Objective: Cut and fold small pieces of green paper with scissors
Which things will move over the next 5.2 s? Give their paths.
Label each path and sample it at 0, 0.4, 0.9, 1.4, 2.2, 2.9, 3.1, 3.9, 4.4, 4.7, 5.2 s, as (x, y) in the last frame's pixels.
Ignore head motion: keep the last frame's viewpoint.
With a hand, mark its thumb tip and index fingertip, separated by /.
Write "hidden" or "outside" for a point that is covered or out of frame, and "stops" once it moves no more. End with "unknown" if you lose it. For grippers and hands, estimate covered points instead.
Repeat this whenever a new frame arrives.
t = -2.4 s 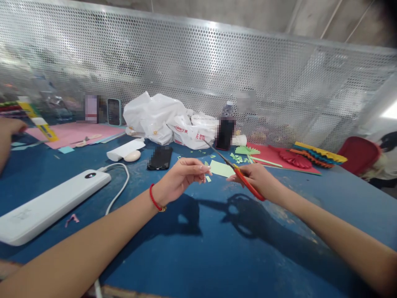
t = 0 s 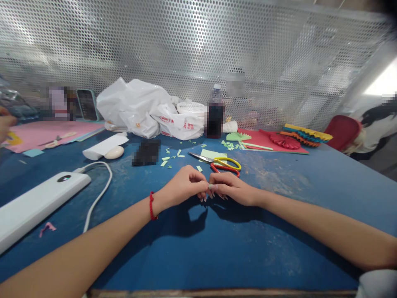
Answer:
small green paper piece: (210, 186) (210, 186) (210, 188) (210, 188) (210, 188) (208, 189) (210, 188) (211, 189) (209, 185) (208, 184) (204, 166)
left hand: (211, 188)/(210, 197) (207, 190)/(209, 198) (211, 190)/(209, 198) (207, 190)/(208, 198) (205, 188)/(203, 196) (209, 189)/(204, 197) (216, 184)/(208, 195) (219, 181)/(205, 196) (218, 180)/(207, 194) (214, 179)/(211, 189) (205, 165)/(205, 174)
right hand: (210, 187)/(215, 196) (210, 188)/(216, 195) (211, 189)/(216, 197) (212, 185)/(224, 188) (208, 187)/(214, 191) (208, 195)/(210, 200) (209, 194)/(211, 198) (205, 198)/(209, 196) (205, 194)/(213, 192) (210, 181)/(216, 185) (212, 171)/(218, 172)

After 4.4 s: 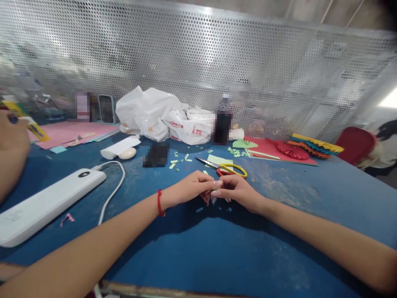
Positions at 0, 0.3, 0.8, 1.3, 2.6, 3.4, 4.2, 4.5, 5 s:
small green paper piece: (216, 190) (215, 189) (212, 171) (215, 175) (217, 180) (216, 187) (214, 190) (215, 190) (214, 193)
left hand: (226, 185)/(214, 199) (221, 184)/(218, 193) (213, 169)/(213, 178) (215, 174)/(214, 181) (216, 182)/(217, 192) (214, 190)/(213, 198) (211, 193)/(206, 197) (213, 192)/(206, 198) (212, 196)/(203, 199)
right hand: (212, 197)/(219, 197) (217, 186)/(222, 190) (220, 176)/(225, 177) (216, 186)/(216, 177) (222, 180)/(223, 182) (221, 188)/(221, 186) (221, 193)/(219, 189) (220, 192)/(220, 192) (220, 193)/(218, 194)

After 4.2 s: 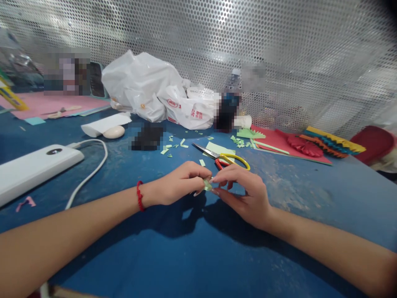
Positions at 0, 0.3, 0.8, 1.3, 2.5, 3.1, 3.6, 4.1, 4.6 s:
small green paper piece: (208, 185) (208, 185) (206, 189) (208, 187) (211, 179) (210, 180) (213, 171) stops
left hand: (204, 187)/(197, 192) (206, 187)/(196, 194) (204, 192)/(192, 195) (208, 189)/(203, 199) (210, 182)/(207, 189) (209, 183)/(207, 190) (210, 180)/(213, 178) (207, 178)/(212, 179) (206, 177)/(210, 180)
right hand: (216, 189)/(213, 184) (215, 188)/(215, 188) (215, 189)/(212, 190) (215, 189)/(214, 186) (219, 180)/(219, 181) (219, 181)/(219, 181) (223, 174)/(219, 171) (223, 174)/(218, 175) (221, 176)/(214, 177)

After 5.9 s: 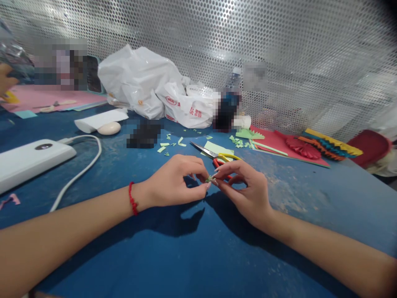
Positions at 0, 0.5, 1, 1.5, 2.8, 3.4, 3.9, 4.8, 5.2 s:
small green paper piece: (211, 179) (213, 177) (212, 176) (211, 181) (251, 143) hidden hidden hidden hidden
left hand: (208, 185)/(209, 187) (206, 182)/(212, 184) (206, 178)/(213, 182) (215, 186)/(207, 191) (208, 166)/(208, 153) (205, 168)/(209, 157) (205, 169)/(210, 164) (205, 169)/(211, 167) (206, 171)/(211, 169)
right hand: (216, 180)/(218, 174) (215, 178)/(220, 169) (215, 174)/(224, 166) (211, 182)/(222, 172) (255, 141)/(260, 140) (212, 186)/(209, 178) (217, 181)/(212, 179) (217, 180)/(212, 178) (218, 178)/(213, 178)

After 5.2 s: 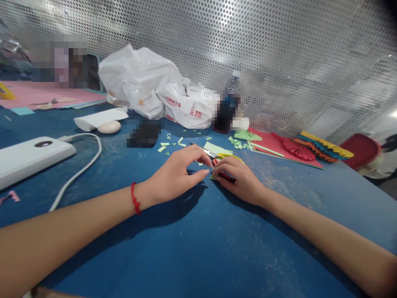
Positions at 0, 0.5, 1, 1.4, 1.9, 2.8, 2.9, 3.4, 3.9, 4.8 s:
left hand: (207, 170)/(211, 168) (210, 180)/(206, 187) (211, 181)/(208, 196) (208, 177)/(206, 188) (206, 178)/(204, 190) (206, 176)/(203, 181) stops

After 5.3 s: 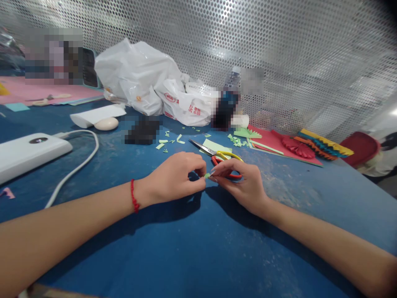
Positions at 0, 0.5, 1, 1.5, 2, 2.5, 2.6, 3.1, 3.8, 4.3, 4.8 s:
left hand: (205, 178)/(202, 181) (205, 179)/(205, 182) (204, 179)/(207, 181) (206, 178)/(208, 180) (208, 177)/(208, 180) (215, 178)/(217, 184) (216, 178)/(218, 184) (217, 182)/(214, 190) (212, 181)/(214, 187) (206, 175)/(210, 182) (206, 174)/(210, 170)
right hand: (213, 178)/(213, 172) (212, 179)/(215, 172) (214, 176)/(216, 171) (214, 174)/(217, 172) (214, 174)/(215, 172) (215, 176)/(223, 185) (217, 174)/(225, 185) (214, 180)/(218, 188) (216, 176)/(223, 189) (243, 144)/(248, 137) (217, 171)/(206, 160)

